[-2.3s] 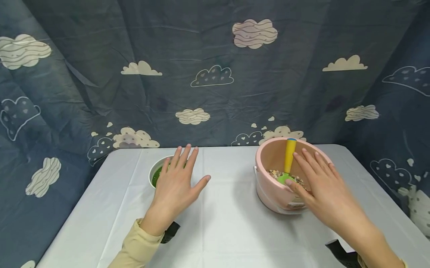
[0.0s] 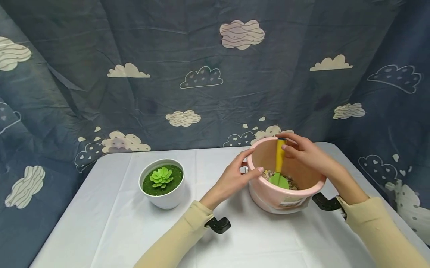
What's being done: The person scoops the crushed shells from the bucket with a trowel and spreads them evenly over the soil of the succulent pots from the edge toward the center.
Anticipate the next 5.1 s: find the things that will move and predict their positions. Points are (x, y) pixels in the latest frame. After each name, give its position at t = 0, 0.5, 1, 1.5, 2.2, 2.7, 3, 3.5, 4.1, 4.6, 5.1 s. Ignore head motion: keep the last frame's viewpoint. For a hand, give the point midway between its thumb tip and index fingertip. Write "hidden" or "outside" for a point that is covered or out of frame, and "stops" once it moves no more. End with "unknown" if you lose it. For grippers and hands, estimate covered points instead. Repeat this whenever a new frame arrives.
green trowel with yellow handle: (279, 167) (279, 167) (280, 166) (288, 152) (285, 155) (284, 154) (280, 155) (274, 157) (274, 157) (272, 157) (273, 162)
right hand: (284, 143) (281, 144) (284, 148) (304, 136) (299, 143) (295, 138) (293, 138) (287, 143) (286, 144) (285, 144) (285, 149)

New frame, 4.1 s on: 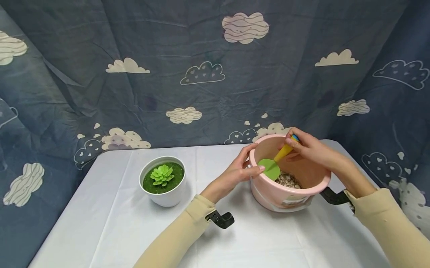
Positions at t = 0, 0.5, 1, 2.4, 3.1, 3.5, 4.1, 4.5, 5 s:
green trowel with yellow handle: (279, 157) (278, 157) (279, 162) (293, 161) (304, 159) (305, 158) (309, 156) (307, 154) (296, 153)
left hand: (266, 155) (266, 154) (266, 155) (266, 155) (266, 152) (266, 152) (266, 152) (258, 152) (244, 153)
right hand: (290, 143) (288, 142) (289, 148) (307, 137) (332, 139) (338, 139) (345, 140) (345, 139) (335, 136)

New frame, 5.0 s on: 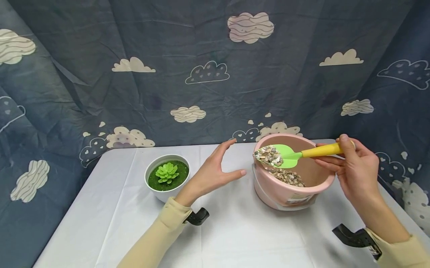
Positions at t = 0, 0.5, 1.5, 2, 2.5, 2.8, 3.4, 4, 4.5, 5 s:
green trowel with yellow handle: (300, 155) (284, 151) (257, 150) (240, 150) (220, 152) (208, 154) (192, 160) (190, 159) stops
left hand: (247, 154) (227, 156) (173, 166) (167, 171) stops
right hand: (341, 139) (323, 134) (295, 131) (275, 131) (254, 132) (240, 134) (221, 143) (217, 145) (216, 143) (212, 142)

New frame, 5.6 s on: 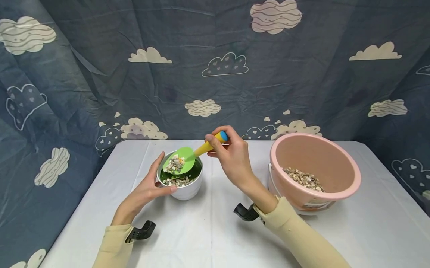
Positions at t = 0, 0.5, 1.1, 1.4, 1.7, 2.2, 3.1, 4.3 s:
right hand: (216, 137) (212, 137) (210, 139) (211, 138) (213, 135) (205, 134) (202, 133) (210, 127)

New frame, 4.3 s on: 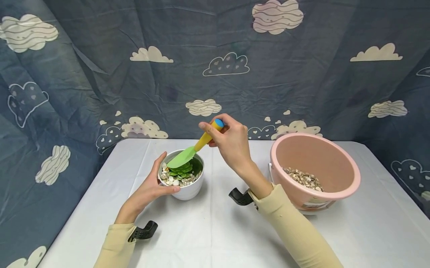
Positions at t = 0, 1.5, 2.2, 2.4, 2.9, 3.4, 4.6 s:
green trowel with yellow handle: (196, 149) (229, 144) (260, 144) (267, 144) (285, 141) (313, 138) (338, 147)
left hand: (179, 168) (180, 169) (179, 169) (177, 167) (181, 159) (206, 157) (268, 162)
right hand: (211, 127) (265, 124) (300, 127) (308, 128) (330, 127) (364, 126) (383, 133)

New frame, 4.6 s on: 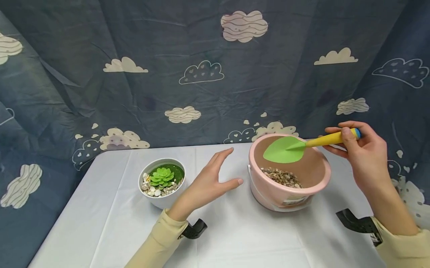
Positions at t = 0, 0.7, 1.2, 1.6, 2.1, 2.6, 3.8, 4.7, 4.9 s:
green trowel with yellow handle: (306, 144) (293, 148) (289, 150) (289, 149) (294, 155) (298, 162) (288, 168) (289, 159) (293, 160)
left hand: (244, 163) (267, 157) stops
right hand: (343, 128) (315, 133) (302, 139) (302, 140) (303, 142) (303, 147) (290, 146) (308, 134) (315, 136)

